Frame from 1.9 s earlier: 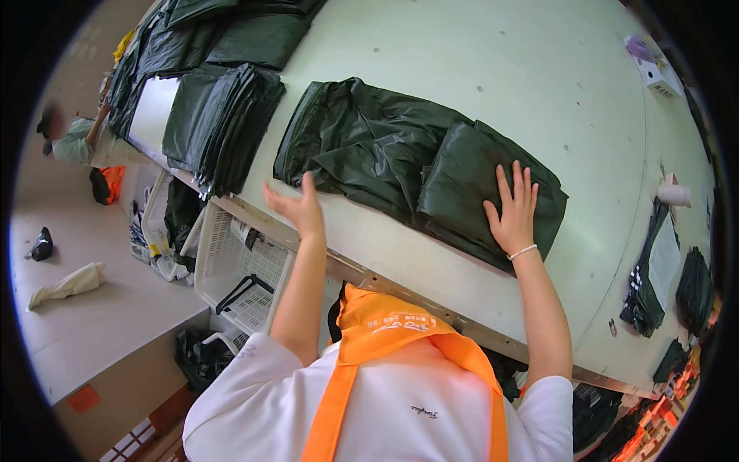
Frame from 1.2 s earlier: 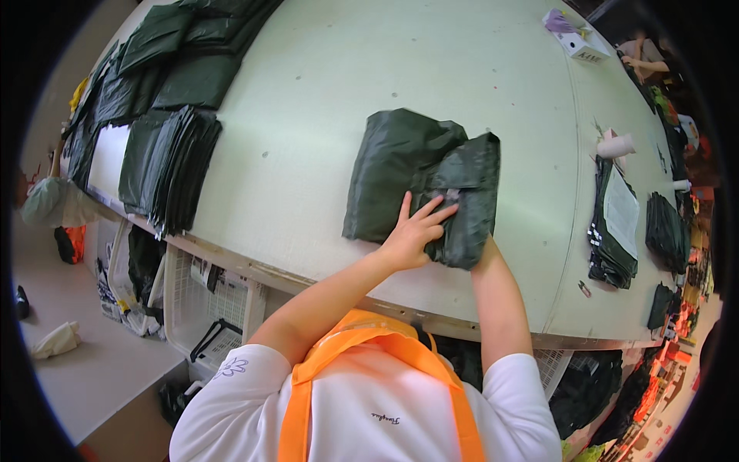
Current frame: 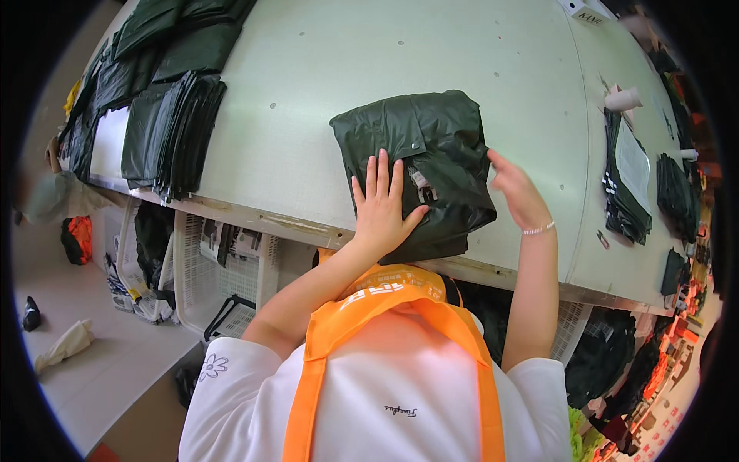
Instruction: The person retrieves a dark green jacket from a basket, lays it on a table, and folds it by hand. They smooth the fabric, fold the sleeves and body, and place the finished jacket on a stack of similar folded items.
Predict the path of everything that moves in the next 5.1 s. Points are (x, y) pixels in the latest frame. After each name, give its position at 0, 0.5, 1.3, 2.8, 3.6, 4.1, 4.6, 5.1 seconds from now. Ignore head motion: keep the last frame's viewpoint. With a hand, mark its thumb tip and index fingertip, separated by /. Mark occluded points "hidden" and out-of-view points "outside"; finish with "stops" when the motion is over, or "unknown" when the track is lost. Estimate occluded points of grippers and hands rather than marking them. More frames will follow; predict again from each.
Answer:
dark green jacket: (416, 171) (419, 175) (424, 199) (299, 101) (434, 256) (338, 203) (362, 177) (381, 234)
dark green packaging bag with printed front: hidden hidden hidden (164, 131) (347, 128) (333, 113) (382, 99) (357, 121)
left hand: (422, 210)/(398, 164) (421, 213)/(401, 179) (397, 248)/(370, 226) (194, 137)/(187, 124) (354, 163)/(352, 159) (301, 143)/(310, 142) (322, 150)/(324, 144) (341, 232)/(332, 228)
right hand: (487, 171)/(483, 154) (458, 139)/(458, 148) (450, 209)/(493, 197) (297, 135)/(319, 111) (417, 270)/(439, 256) (344, 233)/(358, 207) (354, 200)/(377, 181) (369, 188)/(384, 183)

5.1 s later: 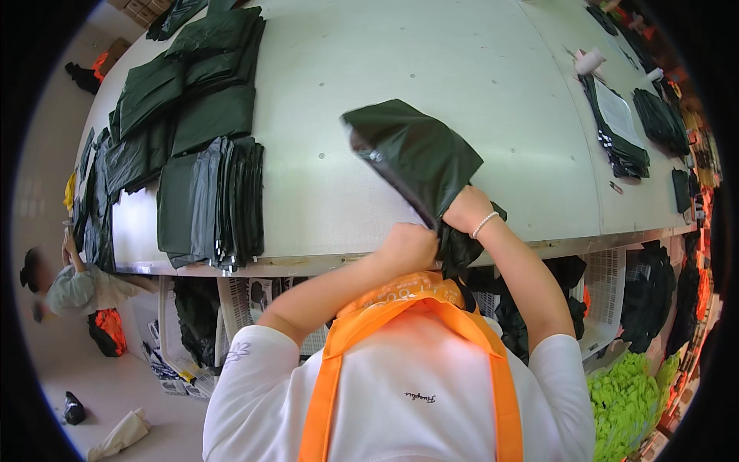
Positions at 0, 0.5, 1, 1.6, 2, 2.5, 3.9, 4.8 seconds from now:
dark green jacket: (460, 243) (444, 253) (442, 211) (397, 211) (399, 207) (399, 214) (435, 174) (444, 198)
dark green packaging bag with printed front: (413, 152) (413, 155) (460, 137) (418, 145) (416, 146) (426, 149) (423, 138) (441, 152)
left hand: (430, 250)/(420, 249) (468, 221)/(466, 217) (398, 205)/(405, 171) (423, 220)/(424, 212) (413, 223)/(416, 217) (421, 219)/(429, 211) (442, 211)/(482, 180) (420, 227)/(449, 223)
right hand: (439, 207)/(447, 199) (421, 214)/(424, 200) (460, 166)/(478, 149) (412, 189)/(431, 184) (418, 176)/(422, 183) (393, 210)/(404, 192) (441, 203)/(433, 196) (423, 225)/(416, 230)

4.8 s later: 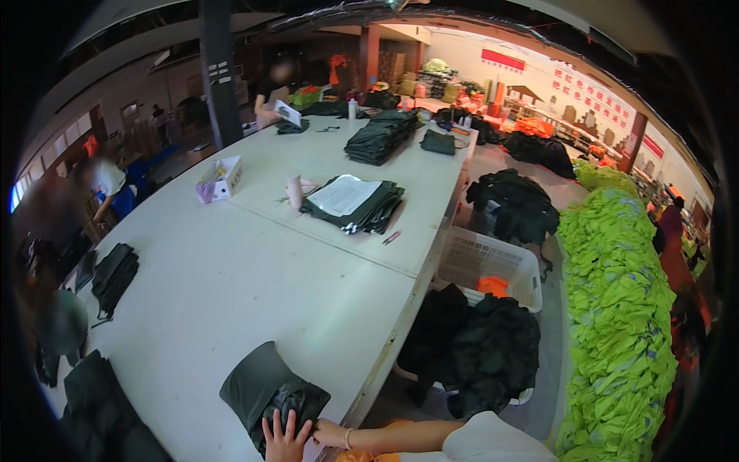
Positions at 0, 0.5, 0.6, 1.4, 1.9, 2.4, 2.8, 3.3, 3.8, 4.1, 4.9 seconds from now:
dark green jacket: (293, 410) (297, 401) (300, 398) (285, 387) (296, 376) (298, 361) (293, 349) (316, 376) hidden hidden hidden
dark green packaging bag with printed front: (266, 387) (270, 380) (272, 379) (263, 377) (268, 376) (272, 367) (265, 359) (278, 365) (278, 364) (281, 362) (308, 388)
left hand: (304, 437)/(312, 419) (300, 441)/(318, 417) (305, 440)/(320, 415) (284, 408)/(299, 387) (306, 396)/(314, 368) (308, 371)/(303, 343) (304, 361)/(291, 331) (326, 370)/(320, 358) (315, 353)/(312, 342) (319, 348)/(315, 336) (347, 379)/(321, 353)
right hand: (309, 431)/(311, 437) (313, 423)/(311, 424) (316, 420)/(313, 420) (310, 411)/(319, 413) (323, 394)/(333, 397) (332, 375)/(332, 376) (321, 365)/(318, 365) (335, 333)/(331, 329) (332, 384)/(327, 386) (328, 374)/(327, 373) (354, 378)/(345, 368)

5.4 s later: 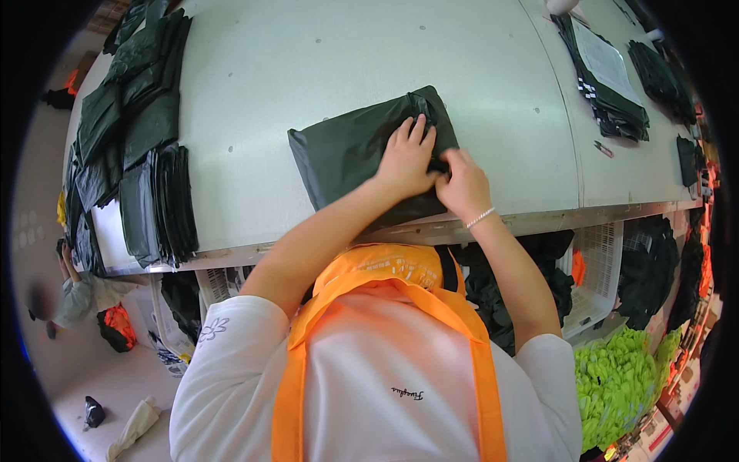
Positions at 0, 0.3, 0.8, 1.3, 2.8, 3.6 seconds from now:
dark green packaging bag with printed front: (372, 159) (383, 165) (382, 165) (368, 174) (376, 163) (260, 322)
left hand: (433, 167)/(431, 128) (426, 140)/(427, 113) (427, 142)/(423, 116) (398, 133)/(384, 101) (455, 113)/(449, 112) (276, 371)/(276, 365)
right hand: (448, 173)/(446, 147) (449, 117)/(449, 110) (445, 126)/(446, 125) (410, 133)/(410, 126) (471, 207)/(463, 200) (274, 306)/(267, 263)

